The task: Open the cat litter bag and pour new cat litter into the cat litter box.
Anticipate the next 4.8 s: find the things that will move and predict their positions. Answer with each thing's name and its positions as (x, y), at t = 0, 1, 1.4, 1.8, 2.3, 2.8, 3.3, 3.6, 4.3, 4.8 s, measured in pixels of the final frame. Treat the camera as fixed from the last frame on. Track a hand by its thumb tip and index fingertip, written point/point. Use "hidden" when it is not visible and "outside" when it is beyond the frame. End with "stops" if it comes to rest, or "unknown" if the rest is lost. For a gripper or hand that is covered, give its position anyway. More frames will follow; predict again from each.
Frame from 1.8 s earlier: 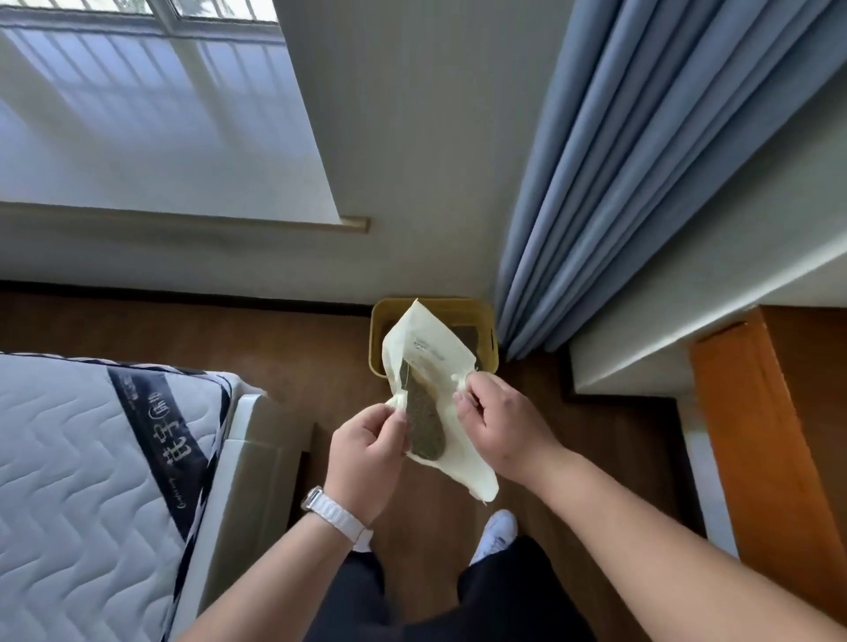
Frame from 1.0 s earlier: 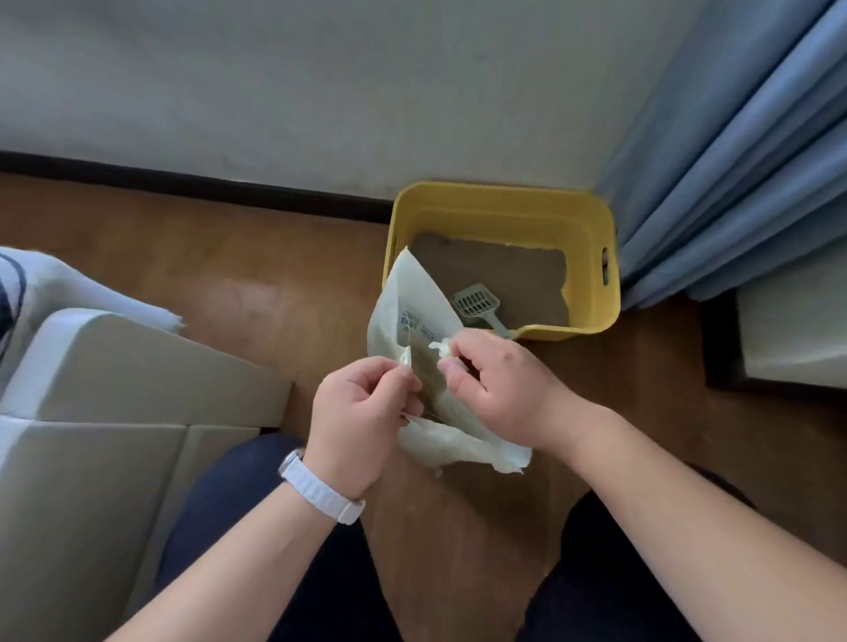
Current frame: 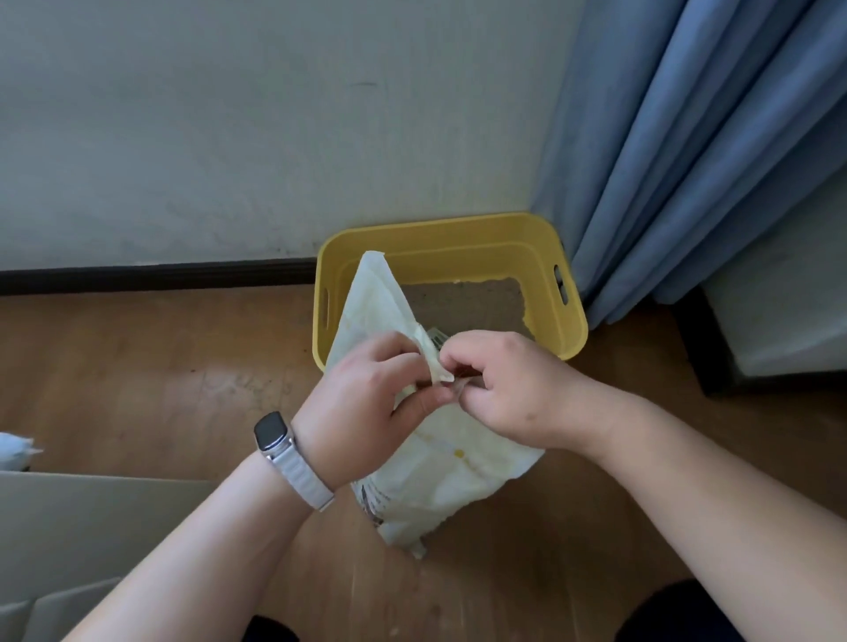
cream and yellow cat litter bag: (417, 443) (398, 430) (387, 424) (382, 435) (390, 417) (382, 450) (355, 421) (386, 417) (457, 461) (426, 389)
left hand: (451, 383)/(419, 389) (423, 376)/(416, 339) (400, 359)/(408, 350) (375, 348)/(399, 310) (422, 458)/(411, 348) (384, 419)/(368, 415) (349, 367)/(283, 400) (325, 338)/(314, 347) (459, 394)/(406, 402) (381, 328)/(352, 358)
right hand: (459, 382)/(459, 388) (427, 342)/(413, 347) (390, 370)/(399, 366) (388, 367)/(409, 385) (403, 365)/(402, 380) (393, 416)/(393, 412) (408, 411)/(441, 426) (416, 391)/(465, 414) (433, 387)/(462, 403) (491, 365)/(534, 388)

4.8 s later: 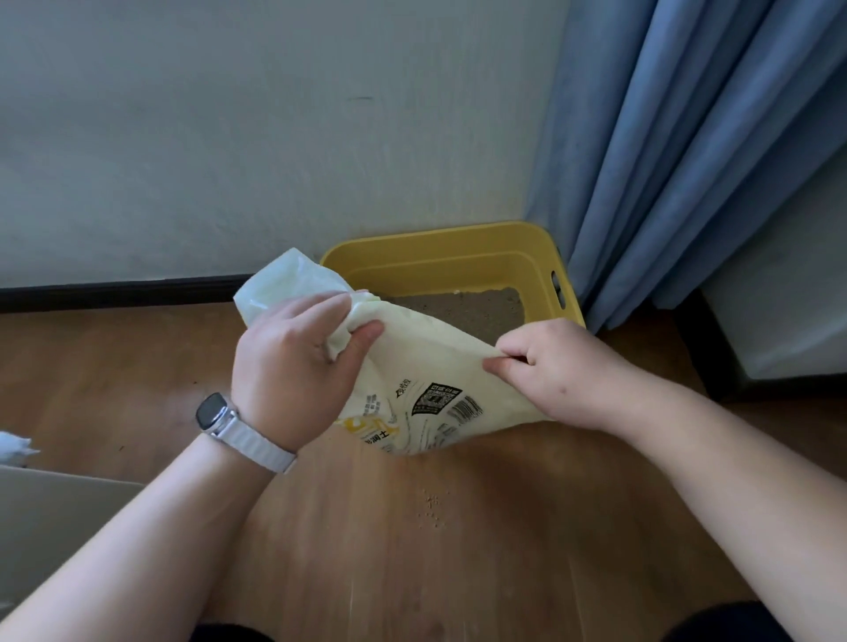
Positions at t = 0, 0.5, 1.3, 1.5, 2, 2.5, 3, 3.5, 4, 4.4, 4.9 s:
cream and yellow cat litter bag: (417, 377) (452, 354) (469, 366) (468, 374) (489, 364) (526, 303) (543, 286) (524, 290) (563, 286) (576, 276) (591, 260)
left hand: (371, 315)/(343, 344) (513, 387)/(419, 289) (481, 377)/(445, 351) (479, 378)/(443, 365) (483, 338)/(474, 323) (527, 248)/(515, 242) (559, 231)/(542, 223) (498, 228)/(485, 219) (504, 231)/(487, 228) (525, 257)/(488, 220) (529, 249)/(501, 226)
right hand: (482, 355)/(527, 378) (471, 313)/(502, 344) (478, 323)/(505, 351) (473, 333)/(502, 354) (493, 323)/(500, 337) (576, 375)/(591, 312) (594, 354)/(601, 361) (635, 342)/(638, 359) (727, 257)/(733, 271) (735, 216)/(737, 222) (744, 177)/(749, 186)

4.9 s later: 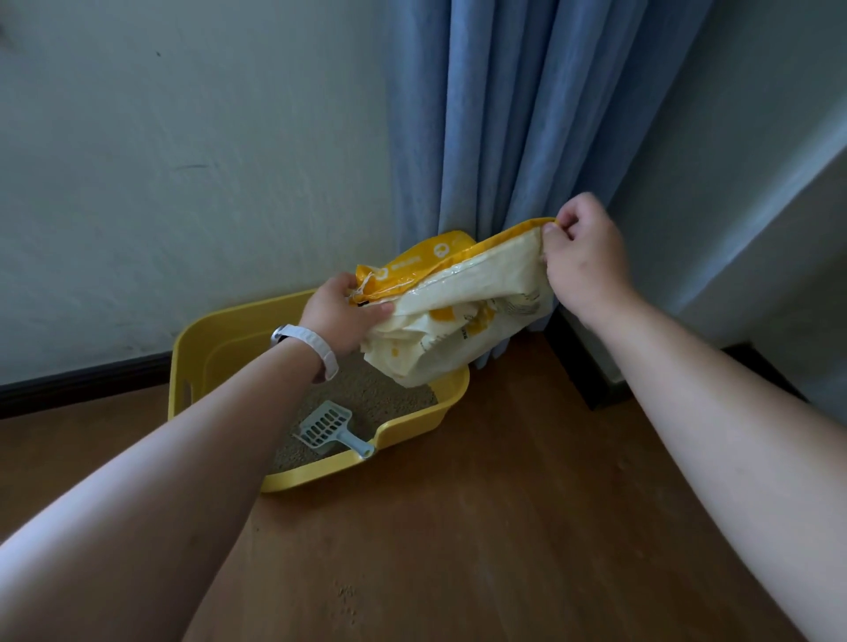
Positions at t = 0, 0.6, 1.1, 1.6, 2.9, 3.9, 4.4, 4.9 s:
cream and yellow cat litter bag: (450, 304) (462, 281) (479, 288) (492, 286) (440, 287) (493, 276) (464, 278) (460, 301)
left hand: (392, 301)/(364, 280) (397, 295)/(367, 277) (415, 300)/(387, 281) (429, 303)/(396, 284) (374, 312)/(345, 298) (426, 294)/(402, 279) (391, 287)/(365, 268) (403, 280)/(400, 267)
right hand: (551, 219)/(556, 227) (547, 183)/(551, 190) (571, 172)/(580, 182) (587, 169)/(594, 177) (512, 156)/(516, 161) (584, 159)/(596, 169) (565, 174)/(569, 183) (582, 268)/(597, 276)

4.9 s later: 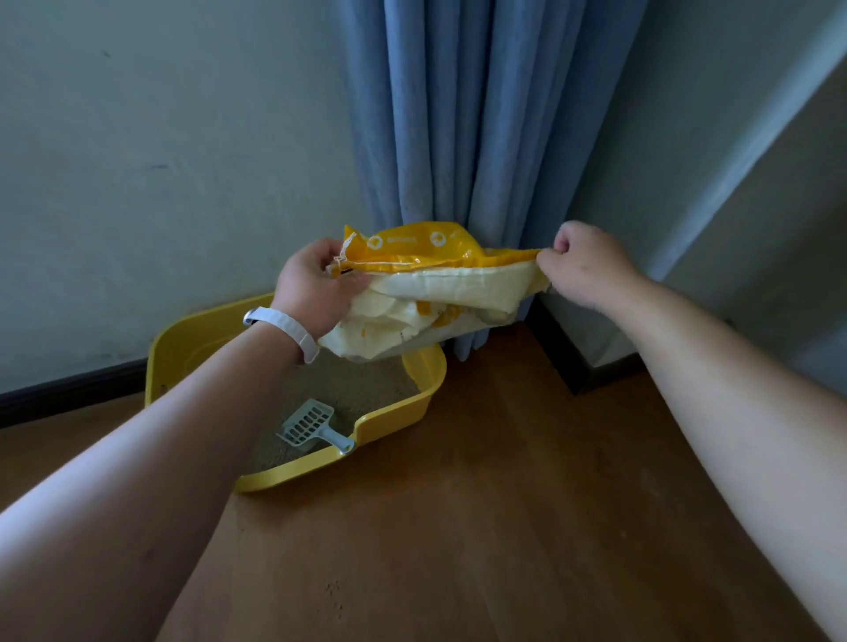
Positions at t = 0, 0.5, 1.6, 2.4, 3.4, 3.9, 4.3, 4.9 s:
cream and yellow cat litter bag: (423, 291) (454, 322) (481, 343) (528, 360) (526, 319) (544, 281) (573, 230) outside
left hand: (366, 272)/(361, 260) (428, 285)/(425, 271) (396, 255)/(401, 261) (454, 331)/(442, 273) (431, 284)/(412, 262) (403, 254)/(392, 257) (430, 178)/(423, 181) outside
right hand: (544, 252)/(558, 260) (458, 318)/(477, 287) (504, 310)/(512, 257) (553, 306)/(582, 319) (539, 224)/(559, 252) (602, 194)/(593, 215) (653, 159)/(638, 187) outside

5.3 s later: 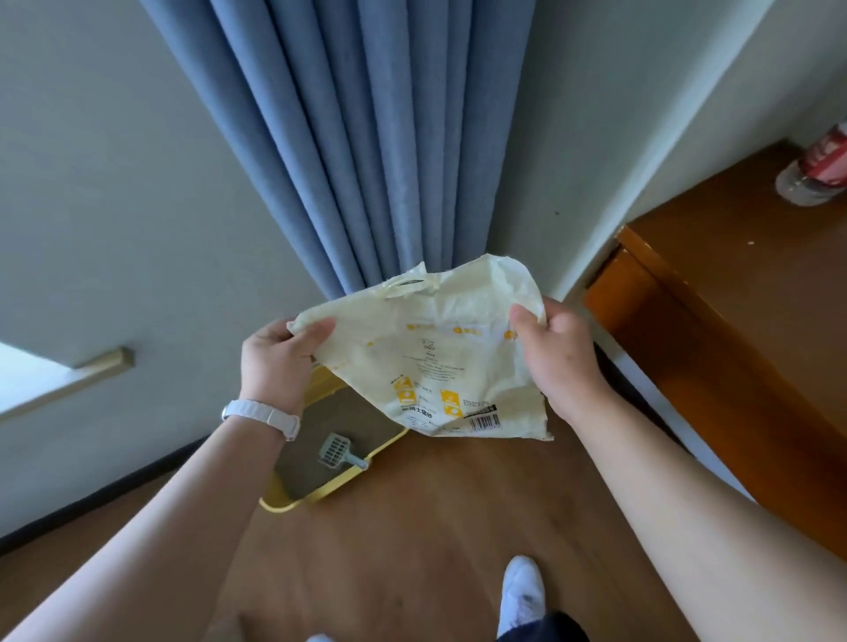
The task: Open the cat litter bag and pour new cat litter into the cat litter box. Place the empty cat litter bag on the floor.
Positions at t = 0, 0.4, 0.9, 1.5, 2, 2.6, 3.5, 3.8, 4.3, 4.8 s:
cream and yellow cat litter bag: (437, 351) (290, 407) outside outside outside (34, 523) outside stops
left hand: (333, 319)/(328, 325) (92, 417)/(82, 418) outside outside outside outside outside outside/(3, 628) outside outside
right hand: (517, 306)/(508, 324) (347, 339)/(343, 361) outside outside outside (39, 480)/(56, 483) (2, 557)/(18, 524) (82, 576)/(95, 536) (291, 635)/(283, 580) outside

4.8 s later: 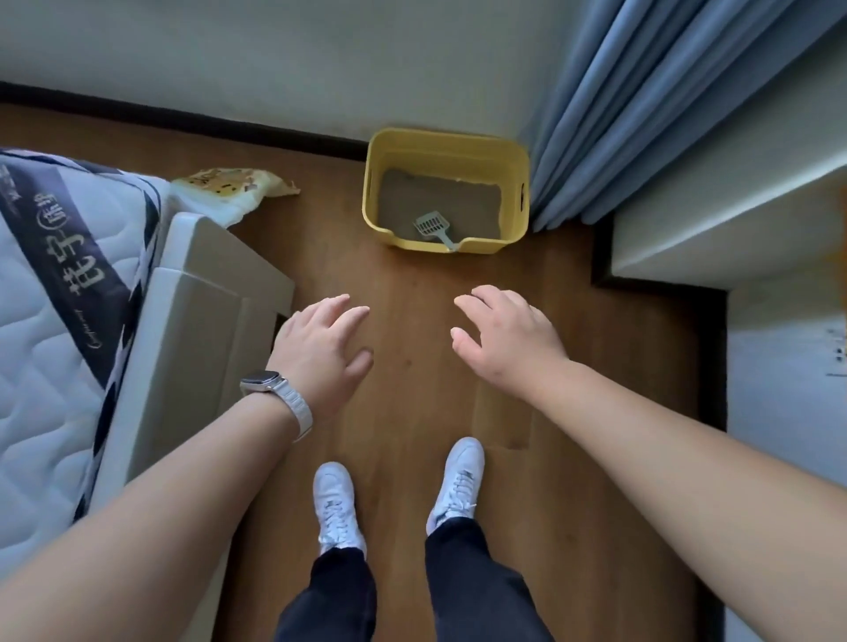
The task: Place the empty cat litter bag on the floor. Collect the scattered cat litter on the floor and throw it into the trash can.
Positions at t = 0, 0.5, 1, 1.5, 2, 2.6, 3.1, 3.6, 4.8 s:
left hand: (370, 350)/(361, 316) (324, 380)/(323, 352) (387, 353)/(384, 336) (404, 332)/(401, 310) (425, 327)/(421, 297) (410, 336)/(403, 307) (419, 349)/(416, 320) (420, 332)/(421, 300) (422, 347)/(413, 318)
right hand: (456, 328)/(460, 298) (417, 384)/(425, 360) (436, 354)/(439, 334) (437, 335)/(440, 313) (442, 330)/(458, 308) (433, 328)/(440, 304) (425, 340)/(422, 314) (424, 346)/(427, 322) (425, 325)/(425, 302)

